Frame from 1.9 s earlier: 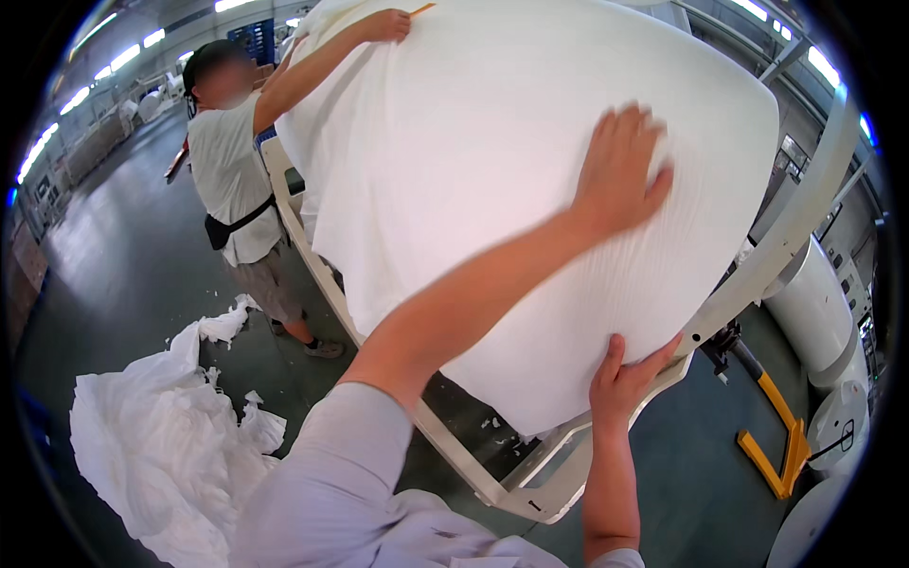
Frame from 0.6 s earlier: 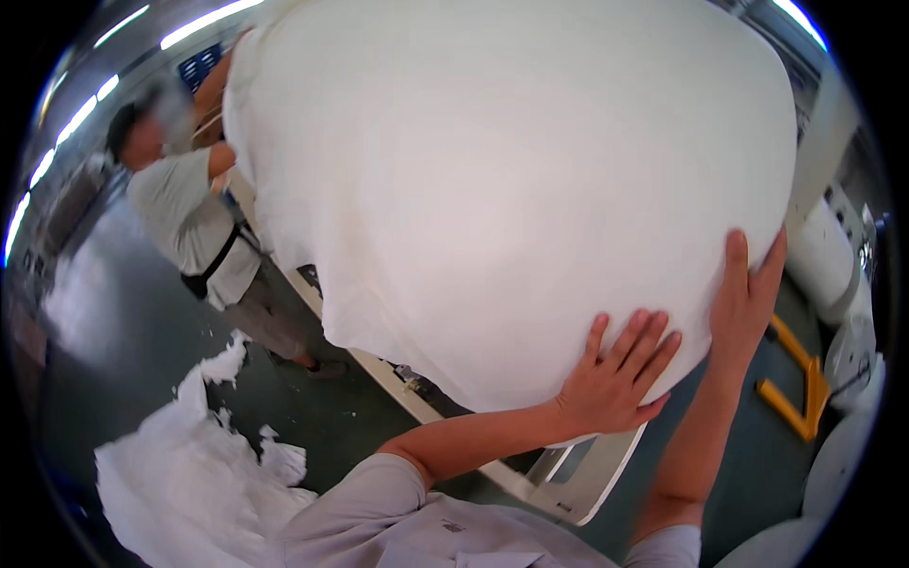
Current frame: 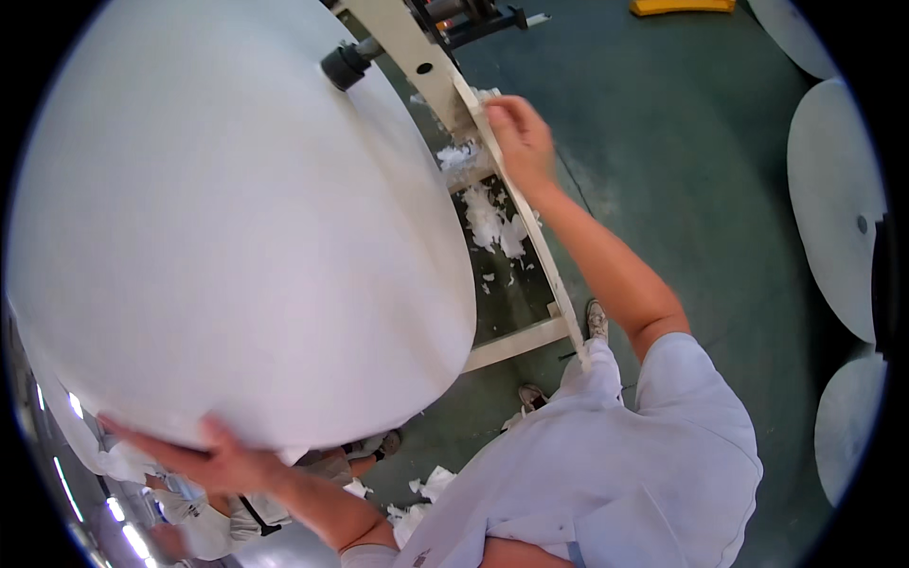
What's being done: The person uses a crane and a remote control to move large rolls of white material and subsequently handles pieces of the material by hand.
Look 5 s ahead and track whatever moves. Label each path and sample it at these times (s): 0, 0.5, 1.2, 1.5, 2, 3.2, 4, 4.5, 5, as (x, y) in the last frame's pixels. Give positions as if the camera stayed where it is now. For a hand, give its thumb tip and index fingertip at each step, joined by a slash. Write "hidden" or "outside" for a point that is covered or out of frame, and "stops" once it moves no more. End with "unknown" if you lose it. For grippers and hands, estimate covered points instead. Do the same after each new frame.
large white material roll: (241, 227) (232, 472) stops
loose white material sheet: hidden hidden hidden hidden (240, 453) (245, 418) (340, 485) (375, 480) (359, 492)
left hand: (191, 419)/(113, 426) (112, 422)/(99, 438) (100, 437)/(99, 439) (86, 268)/(45, 280) (480, 489)/(479, 486) (471, 536)/(476, 535) (416, 550)/(425, 531) (451, 557)/(455, 549) outside/(463, 566)
right hand: (484, 116)/(479, 110) (515, 103)/(504, 117) (505, 97)/(496, 105) (589, 261)/(592, 278) (582, 350)/(588, 340) (161, 425)/(158, 421) (426, 559)/(420, 561) (431, 560)/(431, 563) (450, 553)/(452, 557)

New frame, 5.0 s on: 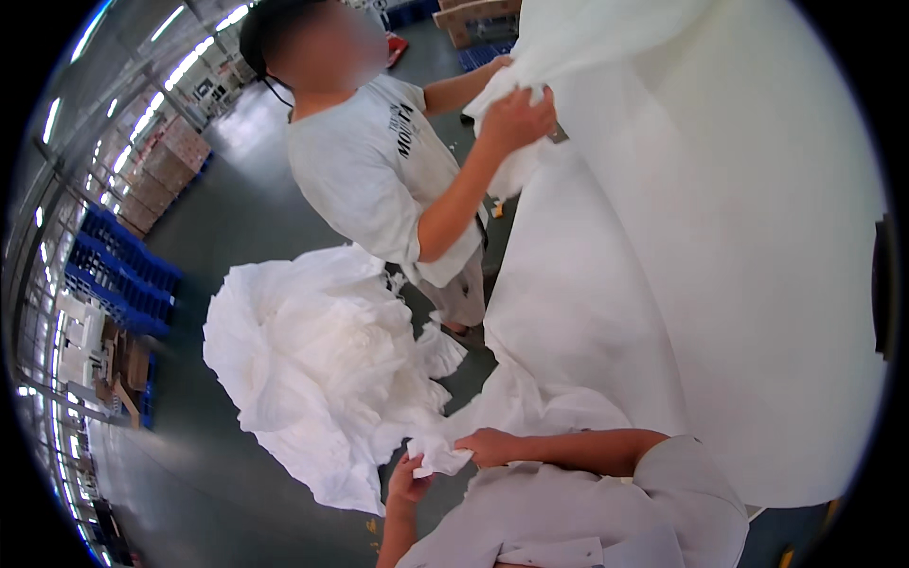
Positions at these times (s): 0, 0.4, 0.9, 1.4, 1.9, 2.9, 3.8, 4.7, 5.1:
loose white material sheet: (554, 334) (544, 361) (552, 358) (554, 353) (551, 355) (490, 393) (475, 408) (459, 431) (461, 432)
left hand: (417, 455)/(417, 444) (385, 455)/(381, 439) (375, 445)/(371, 430) (390, 452)/(386, 443) (367, 442)/(363, 435) (366, 443)/(376, 431) (377, 447)/(389, 434) (373, 464)/(377, 452) (352, 453)/(375, 449)
right hand: (472, 456)/(457, 453) (452, 470)/(445, 464) (453, 479)/(440, 462) (419, 449)/(430, 435) (412, 443)/(415, 429) (415, 418)/(411, 416) (417, 429)/(415, 419) (390, 424)/(391, 425) (387, 444)/(389, 439)

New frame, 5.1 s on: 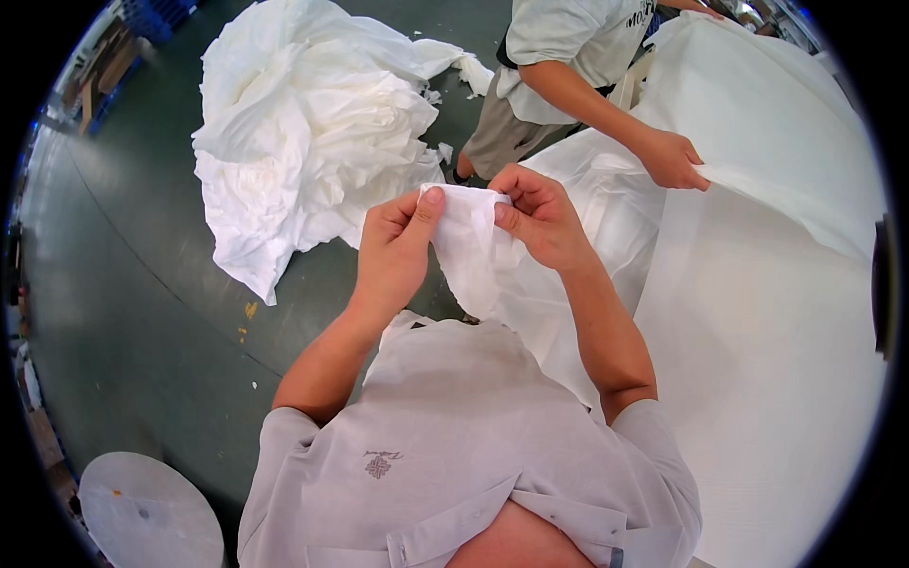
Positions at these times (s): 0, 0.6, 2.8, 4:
loose white material sheet: (568, 248) (567, 244) (548, 262) (524, 266)
left hand: (438, 193)/(458, 207) (436, 204)/(462, 199) (433, 267)/(445, 256) (409, 251)/(428, 259)
right hand: (492, 209)/(492, 206) (479, 200)/(477, 198) (464, 269)/(463, 266) (459, 275)/(466, 277)

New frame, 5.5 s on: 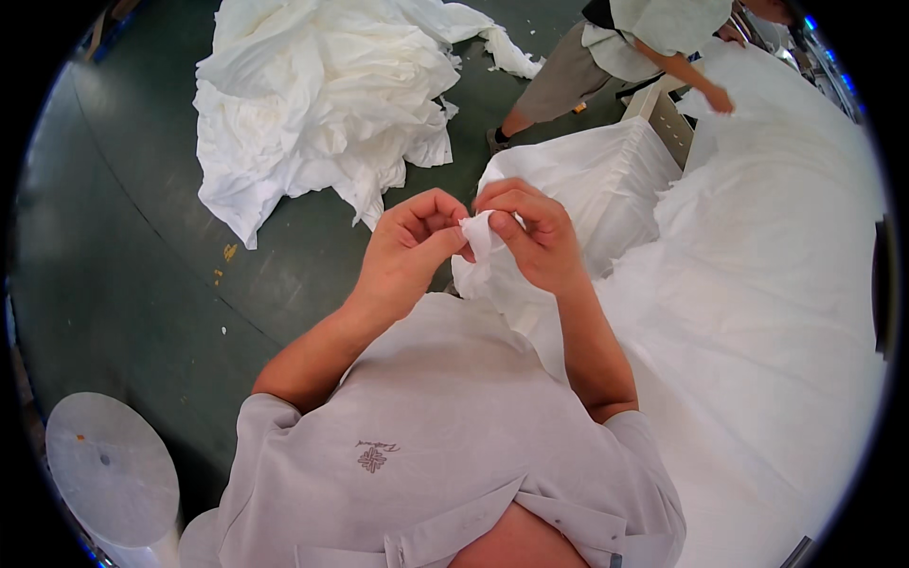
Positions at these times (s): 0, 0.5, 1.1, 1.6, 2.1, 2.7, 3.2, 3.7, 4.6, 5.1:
loose white material sheet: (568, 220) (566, 221) (565, 216) (546, 214) (512, 215) (514, 212) (566, 216) (545, 233) (514, 216) (501, 221)
left hand: (461, 233)/(468, 224) (470, 217)/(476, 216) (465, 225)/(469, 219) (414, 229)/(422, 226) (325, 199)/(332, 188) (266, 198)/(275, 195) (432, 255)/(434, 243) (374, 218)/(370, 223) (367, 114)/(381, 115) (319, 273)/(313, 281)
right hand: (489, 212)/(485, 212) (493, 223)/(490, 207) (483, 230)/(483, 217) (497, 208)/(490, 208) (474, 200)/(503, 166) (518, 177)/(514, 179) (478, 234)/(488, 225) (569, 199)/(570, 184) (623, 95)/(620, 98) (495, 241)/(504, 239)

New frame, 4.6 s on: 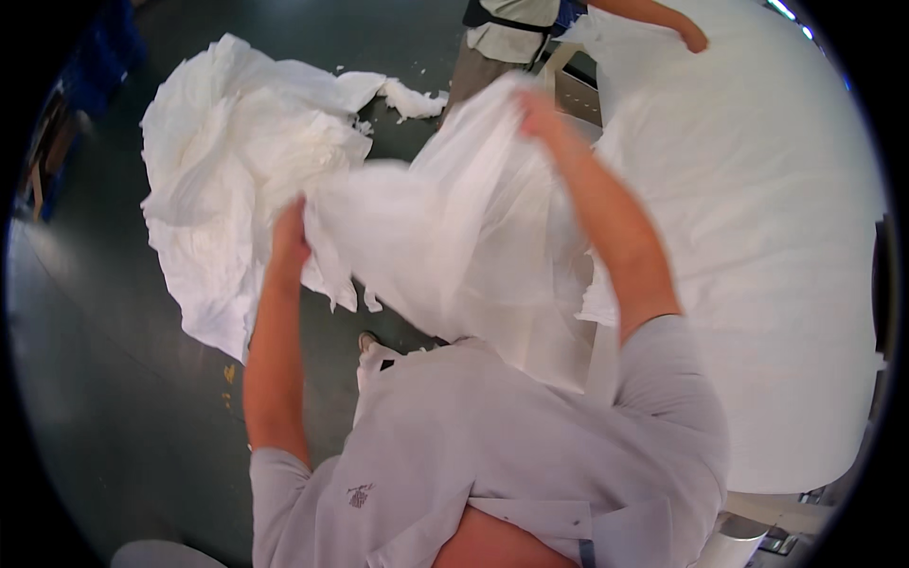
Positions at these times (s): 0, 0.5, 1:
loose white material sheet: (462, 241) (458, 253) (474, 215)
left hand: (303, 200)/(316, 198) (316, 359)/(314, 369) (323, 304)/(321, 306)
right hand: (513, 92)/(513, 97) (456, 271)/(465, 267) (693, 55)/(672, 52)

